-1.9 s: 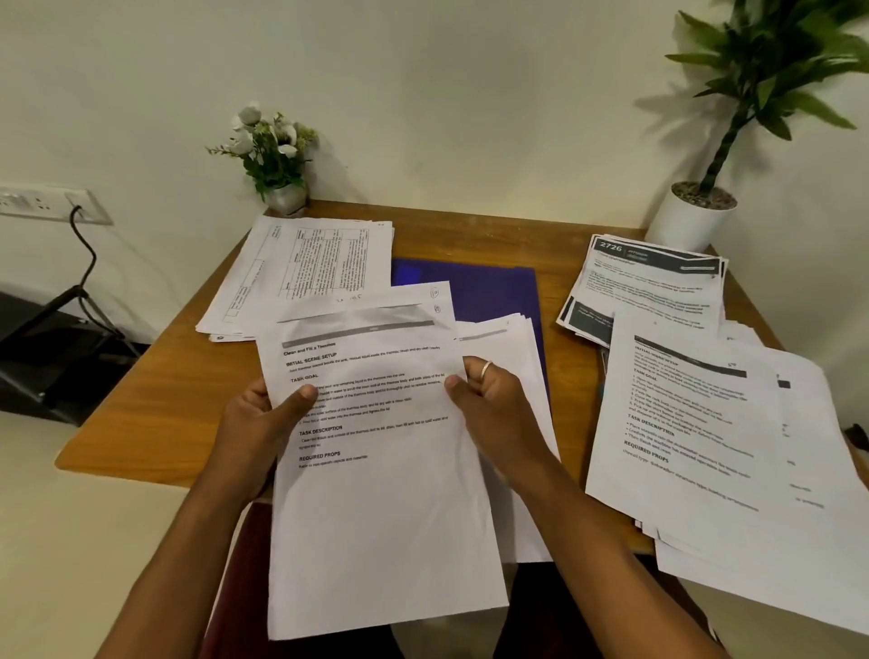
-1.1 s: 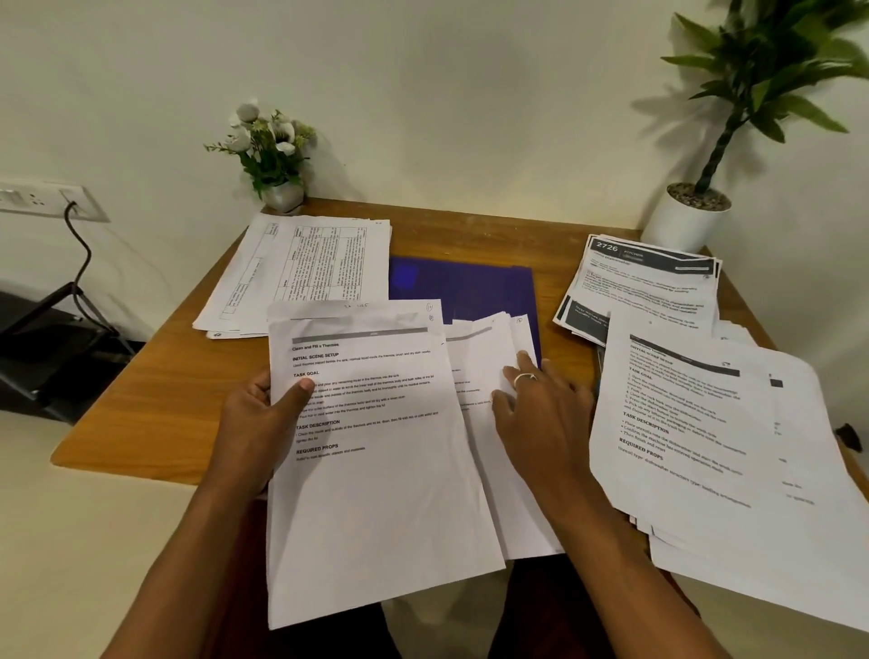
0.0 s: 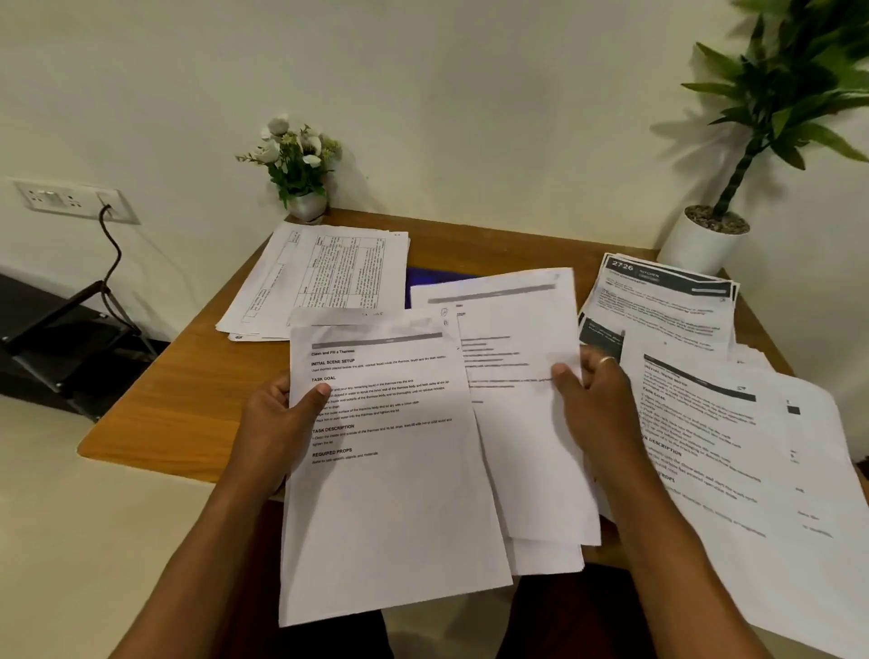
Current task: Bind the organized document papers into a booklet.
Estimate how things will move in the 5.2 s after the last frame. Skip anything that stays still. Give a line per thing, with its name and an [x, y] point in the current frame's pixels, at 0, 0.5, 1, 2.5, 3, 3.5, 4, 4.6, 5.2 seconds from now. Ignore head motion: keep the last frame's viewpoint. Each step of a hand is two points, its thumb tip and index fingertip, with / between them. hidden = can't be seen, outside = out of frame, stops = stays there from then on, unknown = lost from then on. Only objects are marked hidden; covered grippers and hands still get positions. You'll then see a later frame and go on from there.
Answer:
loose pile of printed pages: [540, 557] [540, 557] [540, 557] [540, 557] [540, 557] [515, 469] [538, 473] [579, 496] [537, 473]
printed sheet with gray header: [516, 408] [575, 323] [528, 337] [386, 448] stops
right hand: [559, 360]/[562, 346] [652, 296]/[655, 288] [622, 285]/[614, 293] [494, 392]/[517, 368] [494, 390]/[509, 372] [492, 404]/[510, 390] [497, 389]/[501, 399] [505, 379]/[505, 371] [496, 389]/[519, 380]

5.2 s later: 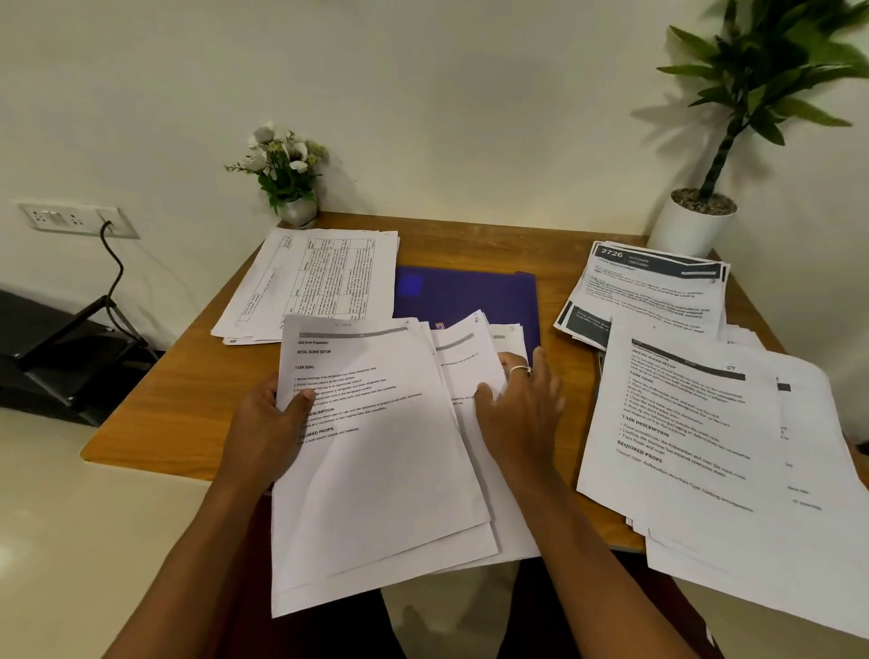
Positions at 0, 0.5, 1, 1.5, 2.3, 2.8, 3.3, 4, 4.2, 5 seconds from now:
loose pile of printed pages: [482, 446] [485, 449] [488, 444] [498, 444] [499, 446] [516, 485] [499, 435] [500, 444] [499, 443] [502, 424]
printed sheet with gray header: [376, 446] [377, 447] [378, 446] [381, 445] [381, 443] [377, 468] hidden hidden hidden hidden
printed sheet with gray header: hidden [509, 347] [509, 347] [517, 375] [550, 324] [475, 295] [370, 442] [379, 442] stops
right hand: [484, 381]/[508, 371] [471, 379]/[475, 371] [506, 346]/[490, 388] [495, 361]/[521, 333] [624, 242]/[618, 241] [572, 202]/[566, 205] [422, 357]/[431, 341] [489, 348]/[491, 336] [475, 352]/[481, 340] [533, 293]/[532, 302]

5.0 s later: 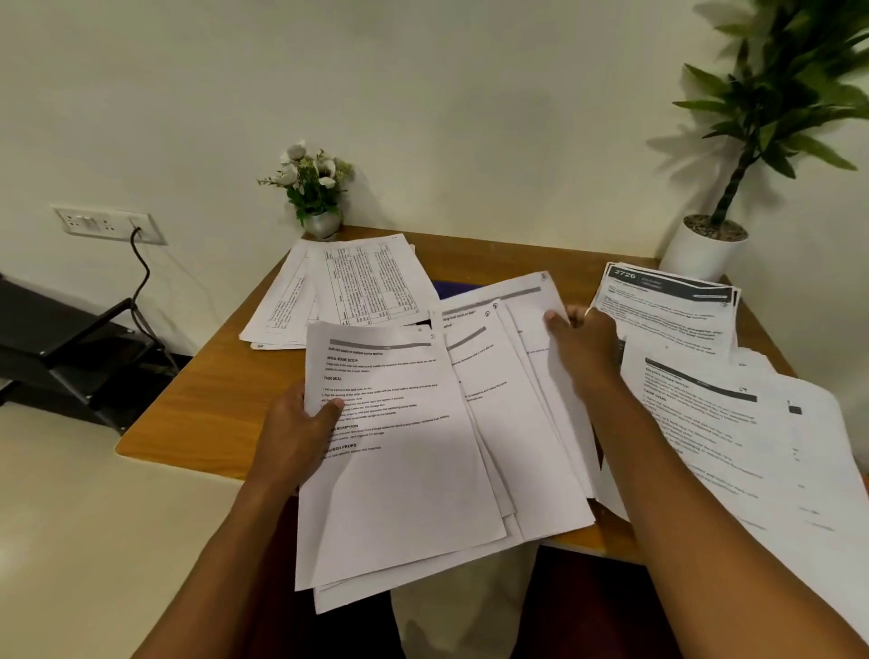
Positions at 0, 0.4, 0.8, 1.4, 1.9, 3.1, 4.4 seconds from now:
loose pile of printed pages: [519, 435] [521, 437] [520, 435] [544, 480] [526, 427] [499, 457] [520, 432]
printed sheet with gray header: [540, 360] [563, 328] [525, 256] [416, 417] [395, 440] stops
left hand: [342, 400]/[331, 381] [342, 400]/[332, 386] [342, 399]/[334, 386] [341, 405]/[330, 423] [340, 399]/[333, 386] stops
right hand: [551, 310]/[550, 318] [634, 264]/[616, 285] [591, 178]/[586, 184] [465, 313]/[475, 337] [438, 351]/[446, 347] [473, 393]/[482, 354] [526, 354]/[528, 354]

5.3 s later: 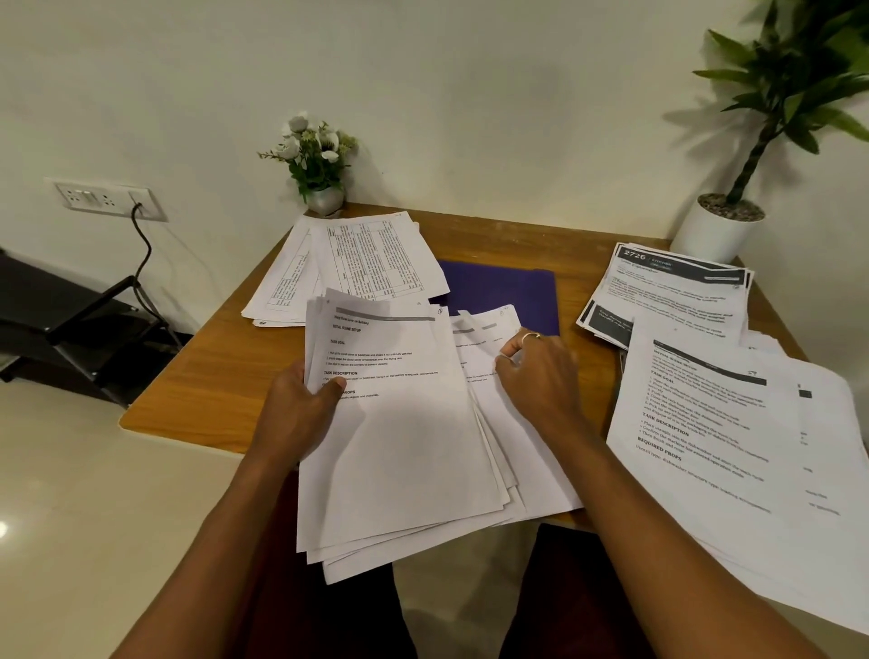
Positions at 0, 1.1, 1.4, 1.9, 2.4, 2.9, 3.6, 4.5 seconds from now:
loose pile of printed pages: [513, 421] [508, 425] [504, 423] [498, 420] [514, 410] [509, 402] [511, 407] [514, 412]
printed sheet with gray header: hidden hidden hidden hidden hidden [543, 369] [553, 369] [588, 253]
right hand: [502, 349]/[511, 360] [494, 358]/[512, 338] [498, 356]/[516, 341] [498, 358]/[516, 320] [510, 341]/[515, 337] [518, 315]/[528, 328] [555, 321]/[553, 320] [641, 191]/[660, 199]

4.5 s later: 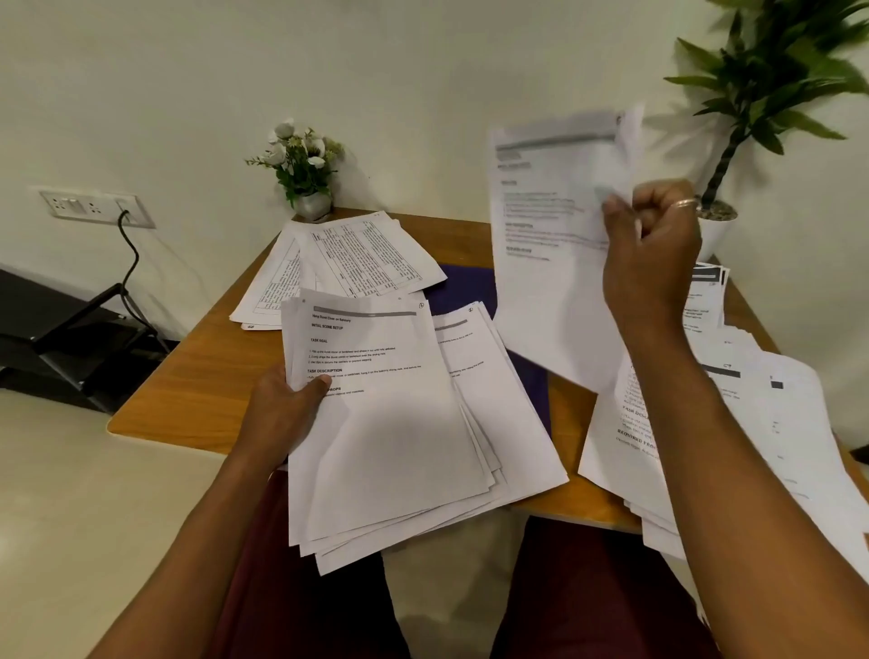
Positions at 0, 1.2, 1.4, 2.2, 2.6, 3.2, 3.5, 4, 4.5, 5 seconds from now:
collated stack of printed pages: [380, 421] [392, 438] stops
loose pile of printed pages: [500, 408] [511, 413] [507, 410] [494, 426] [498, 424] [499, 418] [501, 417] [499, 414] [509, 405] [512, 401]
printed sheet with gray header: [384, 410] hidden hidden hidden hidden hidden hidden hidden [337, 331] [353, 332]
printed sheet with gray header: [563, 251] [402, 427] stops
printed sheet with gray header: hidden hidden hidden hidden hidden hidden hidden [484, 322] [527, 277] [558, 158]
left hand: [327, 375]/[320, 361] [332, 373]/[332, 371] [334, 374]/[335, 370] [333, 372]/[334, 364] [333, 373]/[333, 364] [333, 373]/[334, 365] [332, 373]/[333, 364] [333, 372]/[332, 364] [326, 370]/[330, 369] [327, 382]/[328, 372]
right hand: [611, 191]/[629, 199] [499, 336]/[504, 323] [499, 326]/[494, 315] [456, 348]/[465, 338] [455, 347]/[463, 337] [467, 349]/[485, 326] [466, 349]/[487, 327] [489, 344]/[479, 335] [573, 242]/[562, 224] [655, 139]/[645, 120]

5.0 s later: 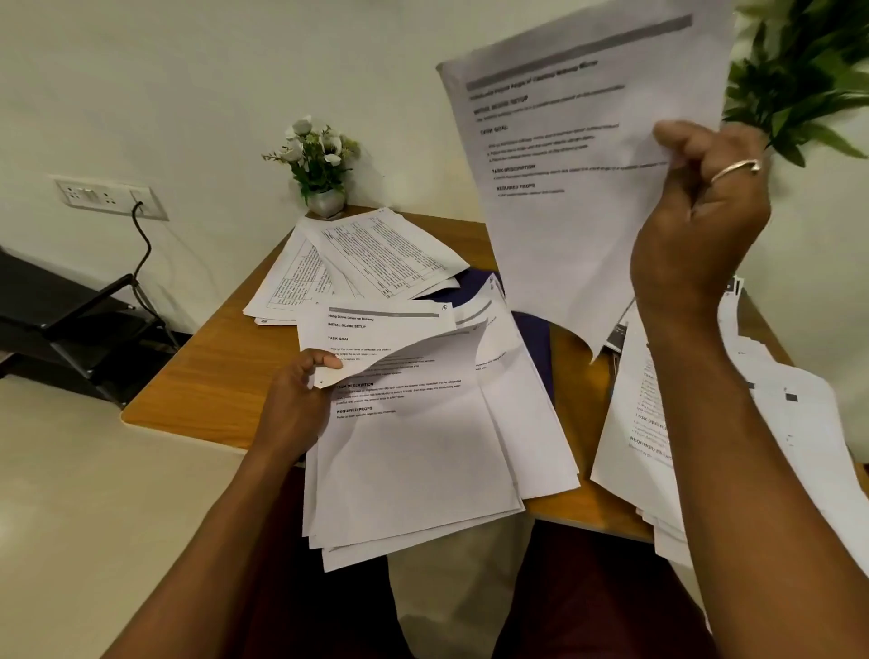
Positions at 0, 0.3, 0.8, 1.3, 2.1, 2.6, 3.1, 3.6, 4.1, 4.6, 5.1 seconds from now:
loose pile of printed pages: [524, 405] [528, 418] [531, 457] [520, 396] [508, 410] [514, 409] [520, 408] [518, 407] [522, 414] [532, 457] [529, 462]
printed sheet with gray header: [413, 429] [414, 435] [396, 424] [400, 418] [406, 426] [406, 427] [406, 426] [406, 424] [406, 427] [411, 442] hidden
printed sheet with gray header: [584, 163] [546, 206] [403, 279] hidden hidden hidden hidden hidden hidden hidden hidden
printed sheet with gray header: hidden hidden hidden hidden hidden hidden [514, 351] [537, 359] [538, 278] [386, 292] [419, 409]
left hand: [339, 379]/[341, 369] [338, 396]/[343, 372] [333, 361]/[340, 351] [328, 361]/[323, 352] [341, 373]/[341, 350] [343, 373]/[343, 352] [343, 371]/[343, 351] [343, 372]/[343, 351] [343, 374]/[342, 352] [344, 373]/[348, 356] [329, 349]/[353, 357]
right hand: [685, 147]/[675, 127] [628, 201]/[625, 176] [467, 312]/[457, 307] [434, 342]/[442, 351] [506, 357]/[519, 340] [503, 361]/[507, 347] [501, 360]/[511, 353] [533, 323]/[534, 329] [597, 241]/[584, 241] [440, 250]/[433, 233] [480, 353]/[474, 355]

